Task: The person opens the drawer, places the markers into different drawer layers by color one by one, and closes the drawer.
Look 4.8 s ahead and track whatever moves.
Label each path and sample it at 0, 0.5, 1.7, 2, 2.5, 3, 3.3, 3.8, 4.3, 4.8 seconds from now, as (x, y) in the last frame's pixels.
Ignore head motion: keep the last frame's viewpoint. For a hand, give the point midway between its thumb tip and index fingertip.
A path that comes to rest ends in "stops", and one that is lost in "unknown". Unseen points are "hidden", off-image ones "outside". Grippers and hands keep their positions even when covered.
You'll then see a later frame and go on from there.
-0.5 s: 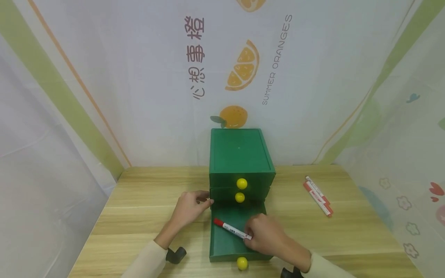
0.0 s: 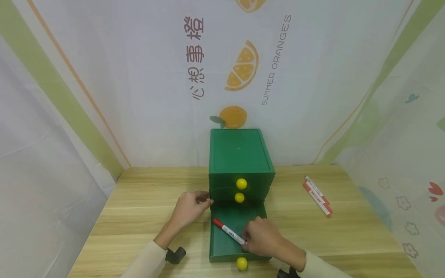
white marker with red cap and red label: (316, 199) (316, 199) (316, 199) (316, 198) (316, 199) (313, 199) (311, 199) (305, 202) (295, 206) (277, 215)
right hand: (241, 246) (245, 238) (318, 207) (323, 211) (323, 214) (322, 213) (322, 211) (316, 213) (310, 218) (293, 225)

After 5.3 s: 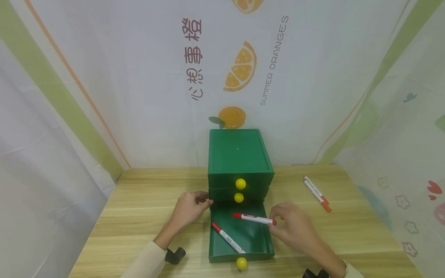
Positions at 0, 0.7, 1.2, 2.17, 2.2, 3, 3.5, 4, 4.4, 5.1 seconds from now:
white marker with red cap and red label: (254, 219) (241, 224) (237, 231) (235, 232) (235, 232) (234, 236) stops
right hand: (267, 224) (252, 230) (249, 242) (248, 246) (248, 246) (258, 228) (284, 204) (309, 197) (321, 203) (321, 207)

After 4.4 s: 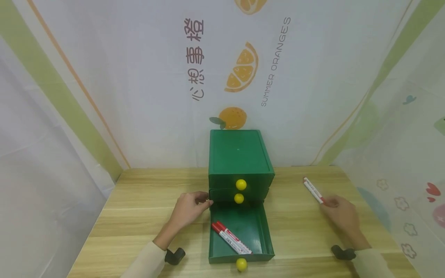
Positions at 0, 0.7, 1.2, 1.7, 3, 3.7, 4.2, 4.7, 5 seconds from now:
white marker with red cap: (316, 196) (316, 195) (311, 196) (304, 201) (275, 221) (251, 218) (246, 223) (239, 227) (237, 230)
right hand: (320, 204) (321, 208) (317, 208) (311, 211) (285, 230) (262, 224) (255, 227) (250, 235) (248, 240)

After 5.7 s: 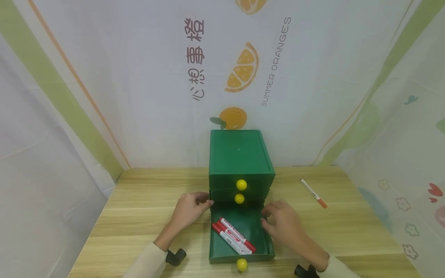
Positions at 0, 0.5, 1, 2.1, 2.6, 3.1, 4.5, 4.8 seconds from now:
white marker with red cap: (314, 193) (314, 193) (314, 193) (312, 194) (305, 196) (297, 203) (253, 213) (245, 214)
right hand: (260, 218) (290, 203) (315, 200) (316, 204) (310, 206) (304, 212) (263, 220) (254, 219)

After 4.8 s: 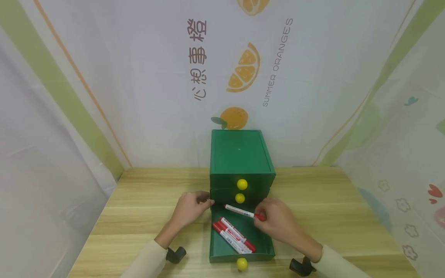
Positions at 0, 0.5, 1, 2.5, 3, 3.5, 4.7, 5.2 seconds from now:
white marker with red cap: (245, 213) (238, 217) (236, 221) stops
green drawer with yellow knob: (241, 234) (241, 234) (241, 234) (241, 234) (240, 234) (240, 231) (240, 219) (239, 212)
right hand: (255, 219) (246, 222) (244, 230) (244, 264) (239, 266) (237, 264) (240, 247) (239, 235)

